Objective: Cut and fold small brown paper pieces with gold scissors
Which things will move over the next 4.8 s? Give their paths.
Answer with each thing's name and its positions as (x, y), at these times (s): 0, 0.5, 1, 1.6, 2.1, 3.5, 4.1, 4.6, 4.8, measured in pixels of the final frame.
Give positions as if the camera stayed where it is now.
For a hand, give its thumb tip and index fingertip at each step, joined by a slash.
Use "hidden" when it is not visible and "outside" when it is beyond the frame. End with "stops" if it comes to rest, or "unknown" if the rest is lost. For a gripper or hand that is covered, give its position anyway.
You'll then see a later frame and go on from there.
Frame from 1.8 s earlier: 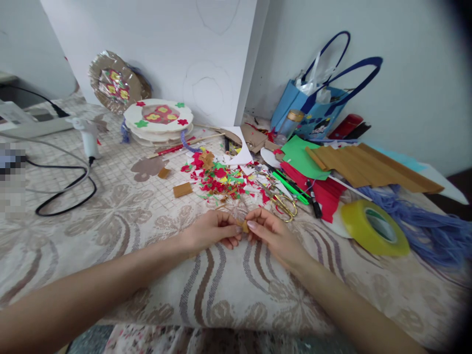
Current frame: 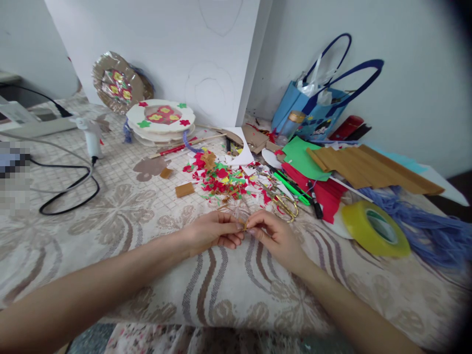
left hand: (247, 228)/(245, 232) (247, 228)/(244, 234) (247, 229)/(244, 235) (248, 230)/(244, 237) (250, 229)/(247, 237) (252, 237)/(246, 238) stops
right hand: (251, 229)/(248, 231) (250, 226)/(250, 228) (248, 223)/(249, 227) (248, 224)/(250, 228) (249, 224)/(251, 228) (249, 224)/(252, 224) stops

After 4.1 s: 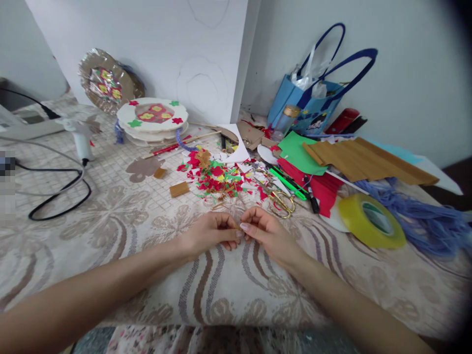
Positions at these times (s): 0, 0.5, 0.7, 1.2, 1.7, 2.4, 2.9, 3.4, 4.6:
left hand: (244, 237)/(241, 238) (246, 236)/(241, 236) (246, 235)/(242, 235) (247, 237)/(244, 238) (243, 228)/(239, 235) (245, 231)/(242, 231) (245, 230)/(242, 237) (241, 226)/(238, 232) (244, 232)/(240, 237)
right hand: (242, 224)/(244, 221) (245, 222)/(247, 219) (245, 223)/(247, 220) (243, 226)/(243, 222) (248, 222)/(244, 219) (248, 231)/(248, 231) (247, 226)/(249, 229) (249, 231)/(239, 231) (244, 227)/(247, 228)

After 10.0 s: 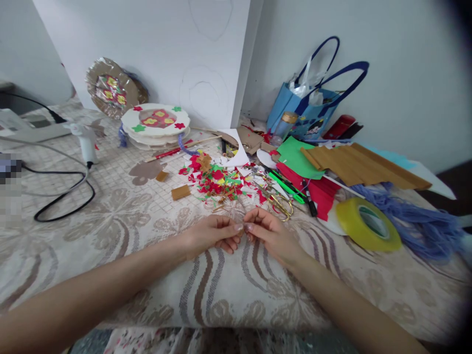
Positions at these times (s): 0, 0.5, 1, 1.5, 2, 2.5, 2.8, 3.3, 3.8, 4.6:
small brown paper piece: (244, 227) (242, 227) (241, 228) (243, 226) (243, 228) (244, 226) (242, 226) (244, 222) (239, 217) (236, 212)
left hand: (245, 229)/(241, 238) (242, 229)/(236, 235) (241, 229)/(237, 235) (244, 231)/(241, 231) (245, 232)/(241, 235) (244, 229)/(240, 231) (244, 228)/(239, 230) (242, 225)/(238, 229) (239, 220)/(235, 223) (236, 214)/(232, 220)
right hand: (245, 225)/(246, 222) (244, 223)/(246, 227) (242, 224)/(245, 228) (246, 220)/(248, 228) (244, 224)/(247, 228) (246, 224)/(249, 227) (244, 224)/(247, 227) (247, 219)/(248, 226) (246, 219)/(249, 227) (250, 216)/(250, 228)

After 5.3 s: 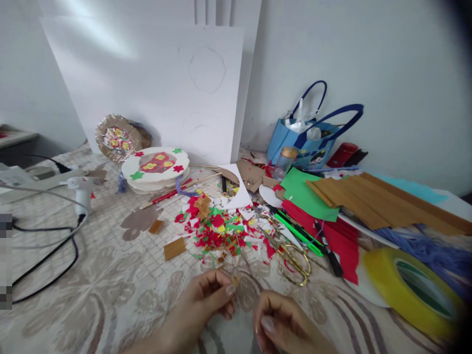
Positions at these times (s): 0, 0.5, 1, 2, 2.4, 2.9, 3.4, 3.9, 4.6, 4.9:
small brown paper piece: (236, 281) (235, 283) (234, 284) (235, 285) (227, 268) (218, 259) (218, 259) stops
gold scissors: (284, 253) (284, 253) (282, 250) (285, 248) (277, 247) (264, 300) (252, 305) stops
right hand: (264, 320)/(260, 335) (282, 280)/(274, 297) (300, 251)/(302, 260) (292, 262)/(292, 255) (287, 272)/(281, 256) (258, 324)/(256, 312) (245, 328)/(253, 337) (239, 331)/(250, 336) (238, 322)/(252, 336) (236, 326)/(250, 337)

